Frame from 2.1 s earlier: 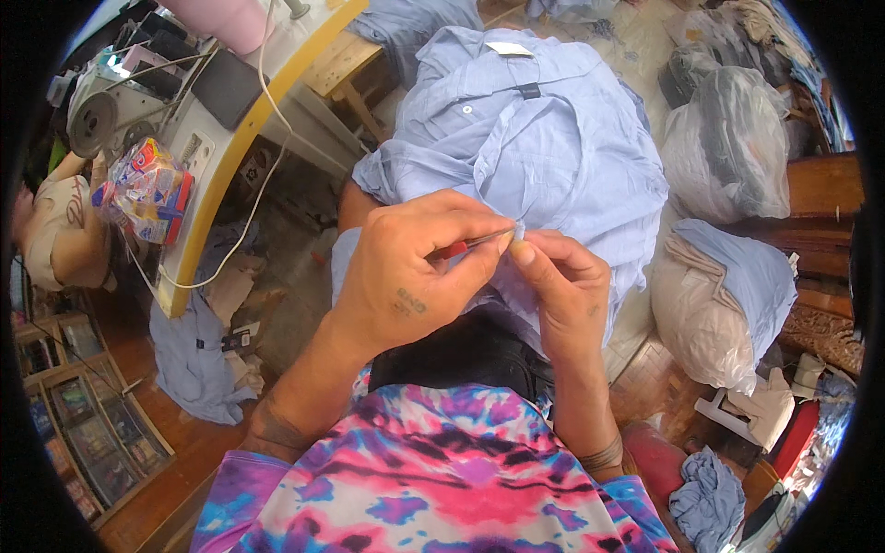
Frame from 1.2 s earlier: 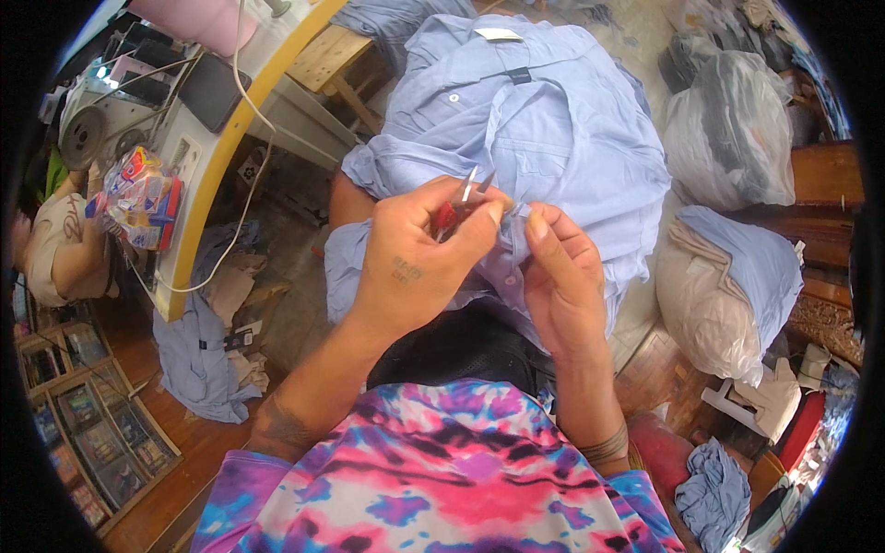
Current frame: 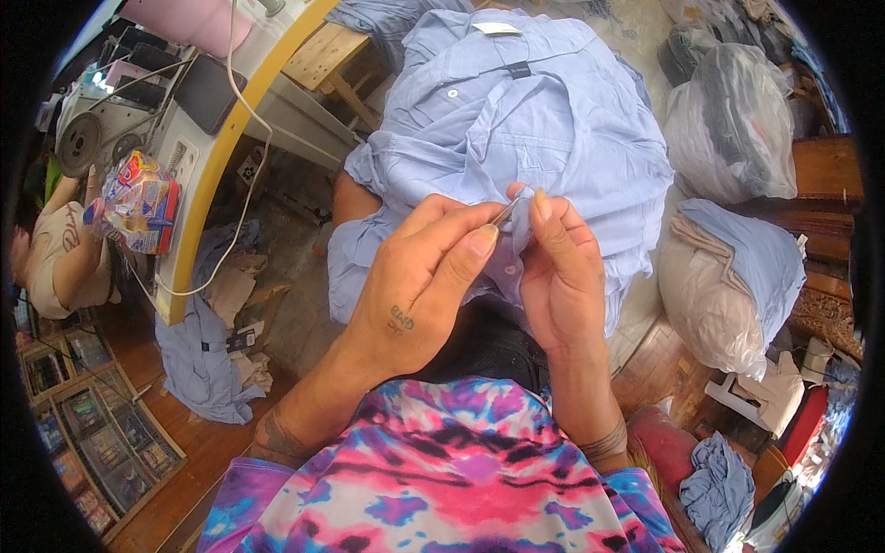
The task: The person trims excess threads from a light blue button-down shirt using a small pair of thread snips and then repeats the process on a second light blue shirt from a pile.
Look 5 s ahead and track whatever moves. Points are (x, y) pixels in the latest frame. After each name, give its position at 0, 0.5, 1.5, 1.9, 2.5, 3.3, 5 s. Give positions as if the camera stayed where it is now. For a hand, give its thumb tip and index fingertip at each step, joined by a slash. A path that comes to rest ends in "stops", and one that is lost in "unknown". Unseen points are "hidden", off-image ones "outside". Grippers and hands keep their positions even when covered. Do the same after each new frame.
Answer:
red-handled thread snips: (494, 223) (492, 223) (399, 201) (446, 235) (447, 205) (489, 217) (443, 231)
left hand: (485, 235)/(491, 214) (479, 235)/(491, 220) (411, 192)/(429, 189) (499, 232)/(489, 232) (472, 211)/(477, 221) (470, 223)/(498, 244) (432, 194)/(458, 231)
right hand: (547, 200)/(525, 198) (548, 203)/(527, 208) (511, 216)/(500, 215) (520, 222)/(512, 212) (519, 226)/(503, 219) (533, 207)/(516, 204) (495, 204)/(483, 207)

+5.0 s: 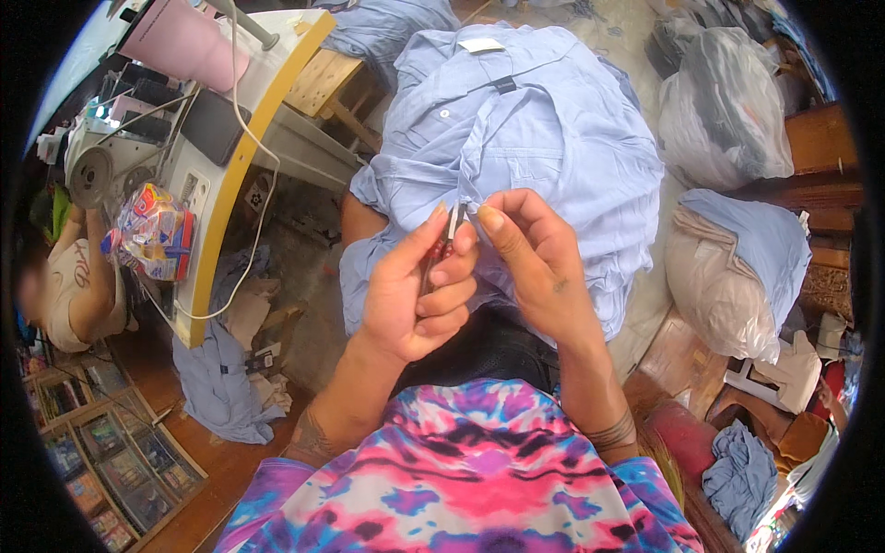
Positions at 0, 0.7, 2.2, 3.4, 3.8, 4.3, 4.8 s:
red-handled thread snips: (444, 245) (453, 224) (461, 240) (453, 233) (451, 241) stops
left hand: (431, 211)/(457, 243) (455, 230)/(459, 235) (467, 256)/(470, 239) (434, 229)/(464, 238) (453, 257)/(461, 228) (455, 265)/(452, 238) (451, 257)/(452, 242)
right hand: (490, 216)/(479, 219) (482, 221)/(468, 216) (508, 229)/(499, 218) (487, 242)/(488, 226) (476, 255)/(480, 234) (478, 246)/(486, 234) (479, 247)/(480, 231)

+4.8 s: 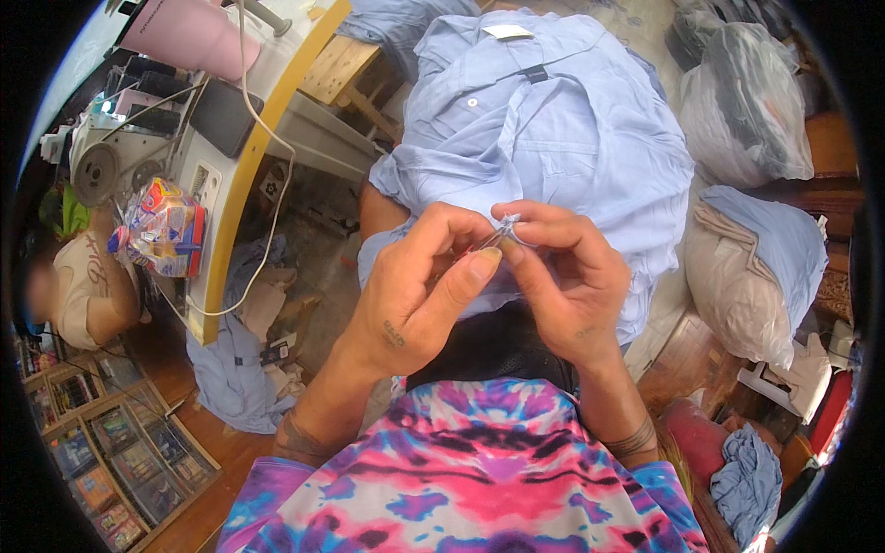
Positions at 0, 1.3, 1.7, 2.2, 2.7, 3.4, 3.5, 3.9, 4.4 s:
red-handled thread snips: (481, 245) (450, 229) (460, 232) (470, 216) (496, 239) (496, 238) (494, 238) (452, 257) (465, 242)
left hand: (483, 259)/(483, 242) (493, 233)/(490, 240) (503, 236)/(497, 236) (481, 220)/(505, 232) (485, 250)/(510, 257) (481, 244)/(501, 265) (479, 243)/(500, 266) (484, 246)/(492, 243) (510, 242)/(509, 247)
right hand: (511, 248)/(513, 231) (508, 261)/(513, 246) (526, 250)/(520, 238) (538, 233)/(534, 221) (531, 238)/(527, 224) (514, 244)/(520, 231) (512, 244)/(518, 230) (516, 247)/(523, 231) (536, 251)/(527, 240)

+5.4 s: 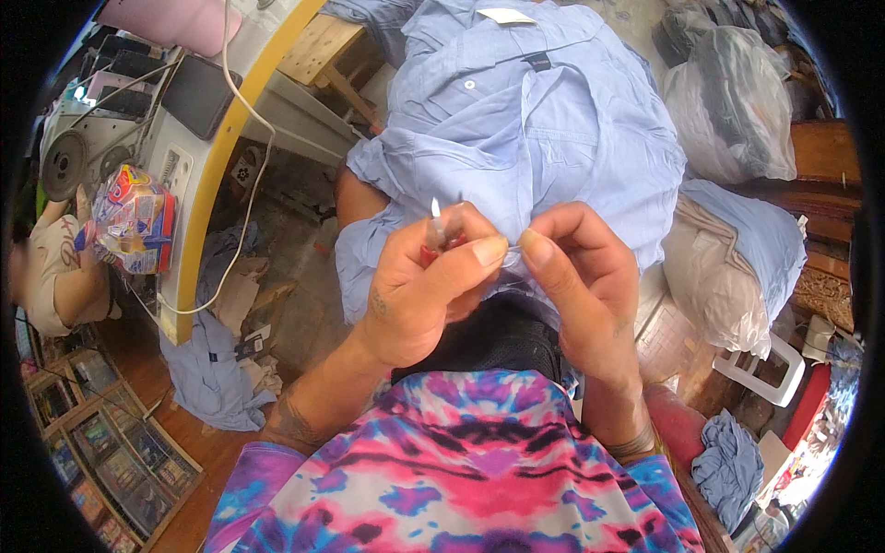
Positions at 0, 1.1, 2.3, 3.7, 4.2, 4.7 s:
red-handled thread snips: (438, 238) (493, 243) (482, 233) (408, 294) (550, 228) (540, 201)
light blue button-down shirt: (520, 166) (525, 172) (532, 171) (545, 195) (533, 179) (561, 181)
left hand: (486, 241)/(487, 263) (482, 254)/(490, 251) (468, 216)/(483, 262) (463, 289)/(432, 294) (570, 250)/(567, 241) (595, 232)/(588, 185)
right hand: (535, 242)/(525, 241) (522, 249)/(519, 228) (518, 253)/(510, 226) (601, 251)/(592, 221) (604, 253)/(609, 247) (636, 210)/(619, 213)

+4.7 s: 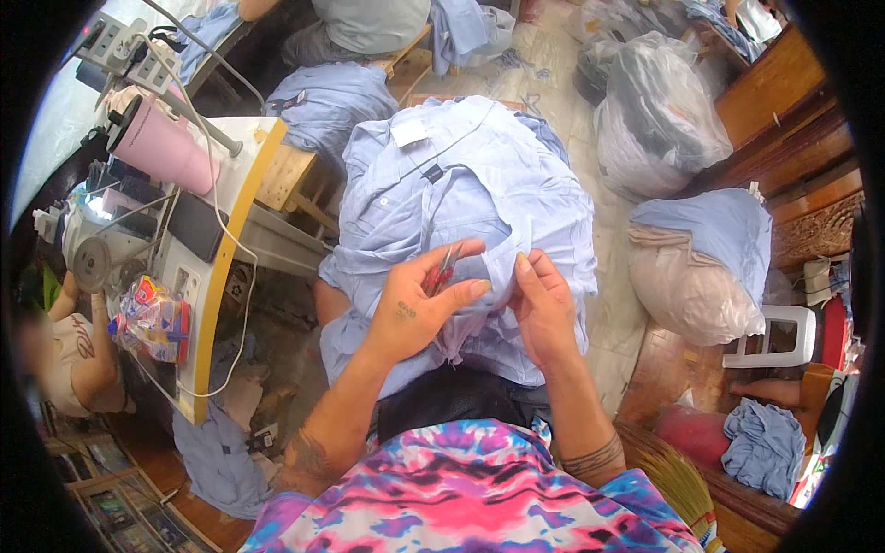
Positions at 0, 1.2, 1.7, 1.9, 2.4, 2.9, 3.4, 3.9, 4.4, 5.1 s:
red-handled thread snips: (438, 275) (478, 335) (468, 324) (473, 323) (469, 329) (473, 331) (480, 329) (483, 327) (486, 332) (480, 340)
left hand: (483, 285)/(477, 252) (470, 337)/(499, 343) (459, 328)/(479, 336) (464, 327)/(484, 339) (460, 326)/(479, 342) (463, 327)/(482, 344) (472, 328)/(484, 340) (475, 324)/(484, 336) (473, 331)/(491, 348) (467, 334)/(493, 355)
right hand: (524, 257)/(511, 265) (524, 312)/(502, 319) (517, 296)/(493, 294) (517, 298)/(499, 307) (502, 324)/(492, 326) (496, 331)/(488, 326) (496, 332)/(495, 323) (495, 328)/(494, 321) (516, 315)/(501, 323) (512, 319)/(495, 330)

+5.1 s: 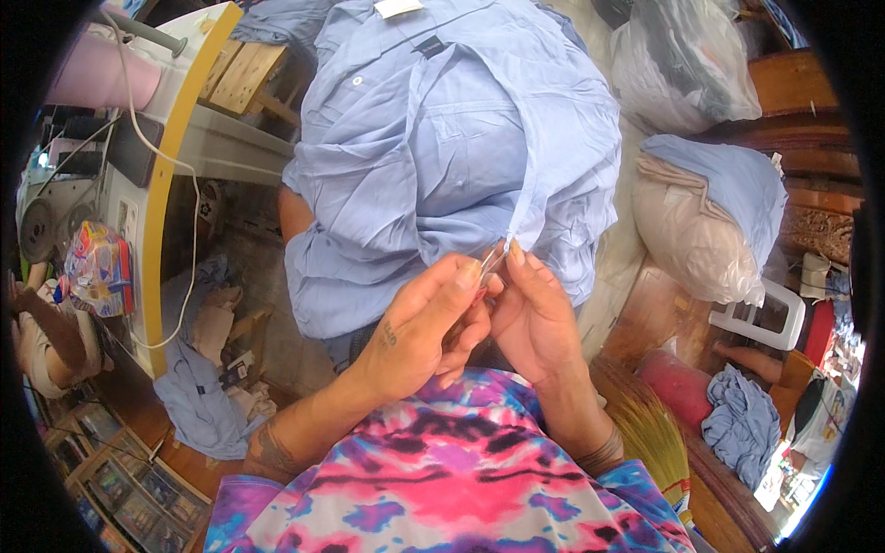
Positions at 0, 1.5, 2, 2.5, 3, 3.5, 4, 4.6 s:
red-handled thread snips: (481, 272) (450, 257) (490, 266) (480, 278) (489, 264) (492, 254) (493, 209) (470, 177)
left hand: (464, 264)/(497, 293) (446, 232)/(478, 258) (471, 259)/(501, 289) (468, 240)/(498, 273) (469, 236)/(491, 254) (473, 218)/(494, 236) (472, 171)/(494, 199) (442, 143)/(469, 172)
right hand: (524, 245)/(500, 258) (498, 261)/(483, 257) (518, 247)/(496, 243) (511, 249)/(489, 238) (505, 252)/(487, 236) (504, 250)/(489, 232) (501, 273)/(494, 262) (479, 313)/(479, 304)

